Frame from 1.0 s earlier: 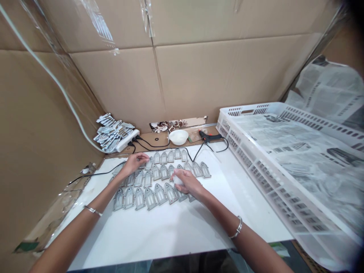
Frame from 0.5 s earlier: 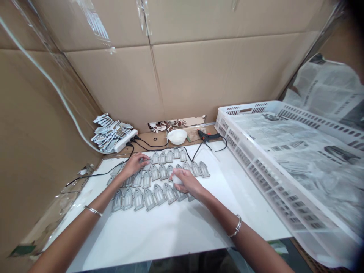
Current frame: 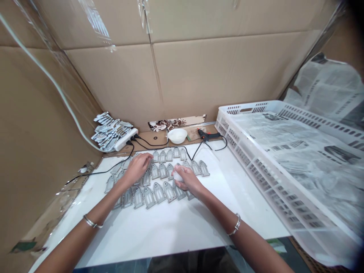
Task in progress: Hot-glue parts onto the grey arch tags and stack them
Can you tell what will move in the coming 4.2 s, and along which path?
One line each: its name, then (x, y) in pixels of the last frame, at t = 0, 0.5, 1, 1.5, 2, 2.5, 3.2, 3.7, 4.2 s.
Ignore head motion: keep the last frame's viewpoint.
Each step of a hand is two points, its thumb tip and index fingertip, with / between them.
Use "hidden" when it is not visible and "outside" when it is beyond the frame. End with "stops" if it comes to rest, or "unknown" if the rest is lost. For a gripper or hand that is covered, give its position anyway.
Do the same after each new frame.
clear plastic pane: hidden hidden hidden hidden (159, 162) (154, 156) (155, 157) stops
left hand: (150, 160)/(153, 160) (141, 165)/(149, 160) (179, 176)/(172, 180) (178, 177)/(173, 180) (162, 160)/(160, 161) (157, 154)/(154, 153) (159, 156)/(156, 151) (184, 172)/(177, 174) (179, 170)/(175, 174)
right hand: (174, 165)/(173, 174) (175, 165)/(173, 175) (175, 164)/(176, 174) (176, 165)/(175, 173) (173, 167)/(173, 174) (176, 163)/(176, 170) (176, 162)/(176, 170) (182, 161)/(179, 169) (181, 160)/(178, 168)

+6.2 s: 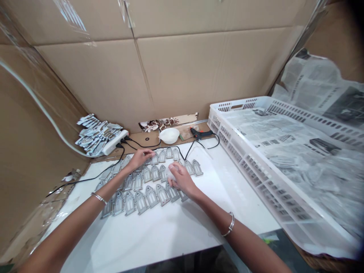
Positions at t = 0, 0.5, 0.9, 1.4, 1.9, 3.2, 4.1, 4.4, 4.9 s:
stack of clear plastic panes: (171, 174) (171, 173) (173, 171) (174, 170) (175, 169) (173, 171) (176, 168) (176, 167) (173, 171)
clear plastic pane: hidden hidden hidden (169, 173) (161, 155) stops
left hand: (156, 154)/(155, 156) (156, 158)/(155, 155) (166, 160)/(165, 165) (171, 178)/(168, 174) (165, 155)/(162, 153) (166, 153)/(162, 153) (166, 155)/(165, 157) (177, 171)/(171, 172) (171, 172)/(165, 172)
right hand: (169, 165)/(169, 170) (169, 164)/(171, 169) (171, 161)/(172, 168) (174, 159)/(174, 167) (175, 158)/(175, 165) (173, 161)/(172, 167) (176, 158)/(175, 165) (175, 158)/(175, 166) (172, 161)/(173, 169)

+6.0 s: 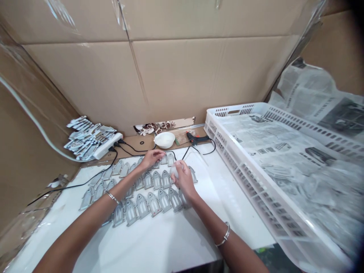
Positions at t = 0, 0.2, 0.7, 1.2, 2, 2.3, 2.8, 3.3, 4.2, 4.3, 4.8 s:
stack of clear plastic panes: (174, 171) (174, 172) (177, 170) (173, 172) (177, 169) (180, 166) (181, 165) (182, 165) (168, 174) (168, 175) (179, 168)
clear plastic pane: hidden hidden hidden hidden (172, 168) (171, 159) stops
left hand: (166, 155)/(166, 155) (166, 155)/(166, 155) (168, 157)/(166, 157) (174, 172)/(168, 170) (171, 175)/(171, 169) (174, 159)/(172, 157) (175, 158)/(173, 157) (175, 159)/(173, 155) (167, 170)/(162, 174) (166, 169)/(162, 171) (168, 174)/(165, 174)
right hand: (175, 160)/(175, 167) (175, 160)/(175, 168) (178, 159)/(177, 166) (175, 161)/(173, 171) (179, 158)/(179, 165) (183, 156)/(183, 164) (184, 155)/(184, 163) (184, 156)/(184, 163) (169, 164)/(170, 172) (168, 165)/(169, 173) (181, 157)/(180, 164)

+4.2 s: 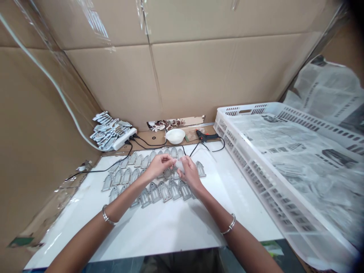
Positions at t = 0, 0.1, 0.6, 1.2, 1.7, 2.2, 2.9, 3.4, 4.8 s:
stack of clear plastic panes: (180, 165) (180, 166) (189, 160) (189, 161) (186, 162) (181, 167) (180, 166) (183, 165) (178, 170)
clear plastic pane: (175, 163) (175, 163) (176, 169) (176, 171) hidden hidden hidden hidden hidden
clear plastic pane: hidden hidden hidden hidden hidden (177, 166) (176, 164) (167, 170) (160, 168)
left hand: (179, 161)/(174, 165) (179, 160)/(174, 163) (179, 166)/(175, 166) (179, 168)/(177, 168) (182, 164)/(180, 163) (179, 164)/(176, 167) (178, 161)/(174, 164) (169, 168)/(166, 168) (162, 163)/(160, 163)
right hand: (181, 156)/(181, 164) (180, 157)/(180, 164) (192, 150)/(191, 157) (191, 150)/(191, 157) (187, 153)/(186, 160) (180, 157)/(182, 165) (179, 158)/(181, 165) (181, 156)/(184, 163) (176, 160)/(178, 167)

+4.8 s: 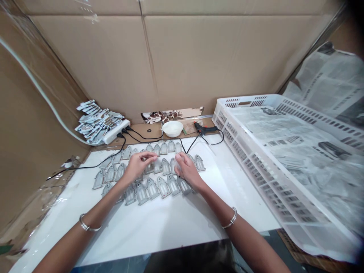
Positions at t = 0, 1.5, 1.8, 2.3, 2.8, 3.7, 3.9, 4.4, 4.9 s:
stack of clear plastic panes: (177, 165) (170, 171) (169, 171) (171, 168) (172, 167) (167, 175) (165, 176) (167, 175) (168, 174)
clear plastic pane: hidden hidden (165, 173) (148, 164) (147, 166) hidden hidden hidden hidden
clear plastic pane: hidden hidden hidden hidden hidden hidden hidden (154, 166) (137, 158)
left hand: (159, 158)/(157, 158) (168, 171)/(164, 174) (168, 178)/(168, 174) (149, 161)/(150, 162) (148, 162)/(147, 162) (166, 175)/(161, 175) (166, 177)/(161, 178) (154, 162)/(151, 165) (135, 156)/(135, 158)
right hand: (175, 154)/(177, 161) (167, 163)/(169, 170) (167, 163)/(169, 170) (168, 161)/(172, 168) (169, 160)/(172, 167) (164, 166)/(169, 175) (162, 169)/(167, 179) (164, 166)/(165, 177) (165, 164)/(167, 175)

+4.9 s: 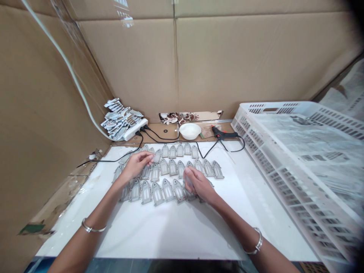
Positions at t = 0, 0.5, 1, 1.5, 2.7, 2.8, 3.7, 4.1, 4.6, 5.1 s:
stack of clear plastic panes: (187, 178) (188, 177) (189, 176) (186, 179) (187, 178) (188, 177) (188, 178) (188, 178) (183, 182) (180, 184)
clear plastic pane: (155, 158) (155, 168) (155, 172) hidden hidden hidden (155, 173) (155, 173) hidden hidden
clear plastic pane: hidden hidden hidden hidden (173, 174) (161, 164) (146, 170) stops
left hand: (155, 156)/(153, 158) (157, 165)/(155, 163) (158, 170)/(156, 168) (173, 175)/(169, 172) (173, 176)/(176, 171) (161, 164)/(164, 163) (148, 166)/(147, 169) (147, 169)/(146, 169) (180, 187)/(173, 183) (178, 182)/(174, 182)
right hand: (184, 168)/(186, 179) (186, 168)/(186, 178) (187, 167)/(187, 177) (184, 169)/(185, 180) (184, 169)/(185, 179) (185, 168)/(186, 177) (185, 168)/(185, 178) (185, 168)/(186, 177) (180, 173)/(181, 185) (178, 177)/(180, 189)

